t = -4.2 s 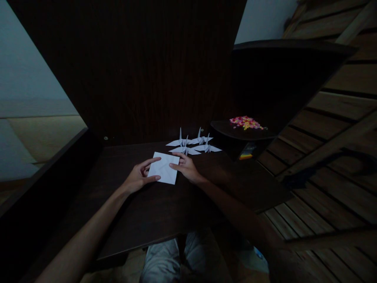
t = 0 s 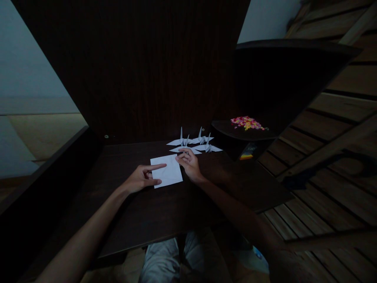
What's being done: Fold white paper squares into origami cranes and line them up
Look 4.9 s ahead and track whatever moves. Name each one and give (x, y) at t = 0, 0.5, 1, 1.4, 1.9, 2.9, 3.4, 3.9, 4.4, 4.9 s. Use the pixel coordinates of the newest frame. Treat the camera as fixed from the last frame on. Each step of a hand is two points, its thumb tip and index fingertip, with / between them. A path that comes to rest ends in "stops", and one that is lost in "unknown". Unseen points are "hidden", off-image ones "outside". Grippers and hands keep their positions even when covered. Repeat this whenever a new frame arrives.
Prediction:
folded white paper square: (166, 171) (162, 162) (164, 165) (165, 170) (163, 166) (165, 166) (165, 168) (167, 171) (165, 167) (164, 160)
left hand: (162, 182)/(165, 166) (162, 176)/(160, 158) (162, 173)/(154, 152) (162, 169)/(161, 160) (158, 163)/(157, 161) (157, 163)/(155, 153) (159, 165)/(159, 163) (165, 173)/(163, 166) (160, 168)/(158, 161) (161, 177)/(162, 156)
right hand: (177, 158)/(180, 152) (173, 162)/(176, 154) (175, 159)/(175, 155) (173, 162)/(175, 162) (172, 163)/(171, 161) (176, 158)/(174, 155) (175, 160)/(174, 160) (172, 162)/(170, 159) (175, 160)/(172, 159) (177, 158)/(173, 155)

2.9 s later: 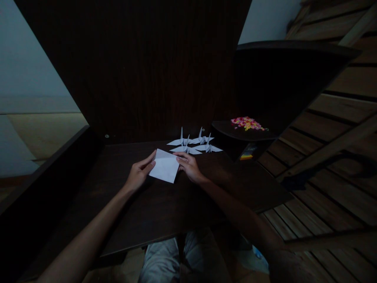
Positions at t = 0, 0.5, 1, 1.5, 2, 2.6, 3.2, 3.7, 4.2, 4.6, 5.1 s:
folded white paper square: (165, 166) (165, 168) (167, 170) (165, 167) (164, 159) (162, 160) (162, 163) (163, 163) (161, 163) (170, 150) (158, 160)
left hand: (157, 162)/(155, 152) (159, 164)/(159, 163) (165, 173)/(163, 166) (161, 168)/(159, 161) (161, 177)/(162, 156) (162, 172)/(161, 160) (162, 167)/(159, 165) (164, 167)/(163, 159) (159, 162)/(156, 154) (154, 159)/(152, 157) (161, 161)/(162, 161)
right hand: (177, 158)/(174, 155) (175, 160)/(174, 160) (173, 161)/(170, 159) (176, 160)/(172, 159) (177, 158)/(174, 155) (175, 160)/(172, 157) (171, 164)/(170, 160) (169, 165)/(169, 162) (172, 162)/(171, 152) (179, 158)/(176, 153) (164, 178)/(158, 170)

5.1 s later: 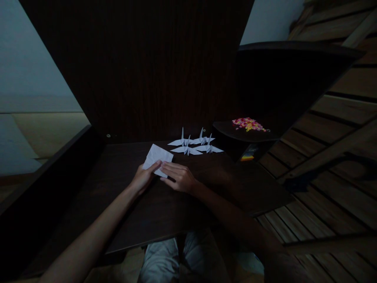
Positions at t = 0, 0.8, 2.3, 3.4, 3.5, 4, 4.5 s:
folded white paper square: (158, 160) (164, 167) (165, 178) (166, 159) (166, 159) (167, 164) (167, 167)
left hand: (162, 161)/(163, 161) (164, 167)/(163, 163) (165, 171)/(166, 167) (159, 166)/(161, 156) (159, 168)/(161, 156) (166, 171)/(166, 165) (169, 180)/(169, 170)
right hand: (165, 178)/(159, 170) (172, 168)/(174, 160) (171, 169)/(169, 163) (178, 168)/(171, 155) (177, 169)/(172, 159) (173, 164)/(175, 161) (173, 164)/(175, 161)

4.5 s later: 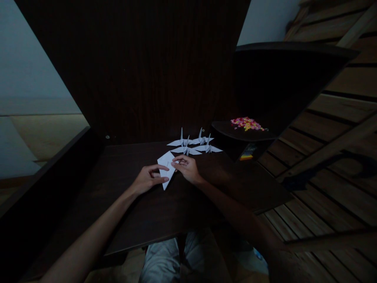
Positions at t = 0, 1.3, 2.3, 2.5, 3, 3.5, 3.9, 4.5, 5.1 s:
folded white paper square: (167, 167) (167, 165) (168, 177) (169, 177) (168, 173) stops
left hand: (169, 180)/(168, 171) (171, 176)/(169, 167) (166, 170)/(167, 162) (165, 167)/(169, 165) (168, 170)/(163, 158) (164, 165)/(165, 170) (166, 167)/(165, 166) (164, 165)/(163, 165) (168, 169)/(166, 165)
right hand: (172, 164)/(174, 161) (175, 158)/(177, 166) (170, 168)/(167, 166) (170, 168)/(167, 167) (169, 166)/(170, 164) (172, 162)/(172, 169) (172, 162)/(172, 167) (171, 168)/(171, 163) (173, 161)/(175, 160)

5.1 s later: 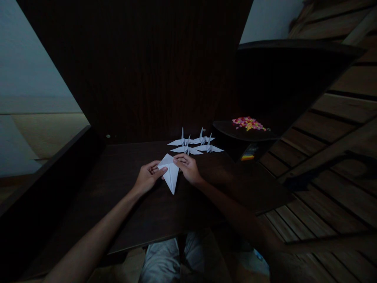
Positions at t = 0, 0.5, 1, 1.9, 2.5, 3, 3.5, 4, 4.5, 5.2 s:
left hand: (169, 169)/(166, 165) (165, 167)/(164, 158) (164, 168)/(165, 166) (162, 165)/(164, 160) (162, 165)/(163, 161) (161, 166)/(162, 162) (162, 167)/(157, 150) (160, 164)/(159, 160) (158, 174)/(162, 173) (161, 187)/(160, 180)
right hand: (174, 161)/(175, 159) (171, 167)/(170, 158) (171, 166)/(170, 165) (173, 164)/(172, 162) (173, 162)/(175, 151) (177, 165)/(176, 154) (174, 165)/(175, 158) (179, 159)/(180, 155) (175, 171)/(169, 169) (175, 190)/(168, 175)

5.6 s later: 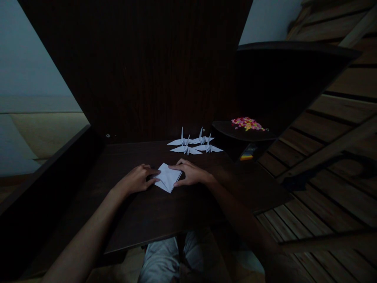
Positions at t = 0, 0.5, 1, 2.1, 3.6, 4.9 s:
folded white paper square: (167, 177) (168, 177) (168, 177) (167, 177) (165, 172) (166, 166)
left hand: (159, 180)/(162, 173) (161, 182)/(163, 168) (159, 178)/(161, 174) (159, 176)/(160, 177) (158, 169)/(159, 160) (159, 174)/(159, 162)
right hand: (175, 188)/(168, 167) (174, 188)/(168, 163) (175, 188)/(167, 164) (175, 185)/(168, 164) (167, 177)/(161, 176) (162, 182)/(161, 169)

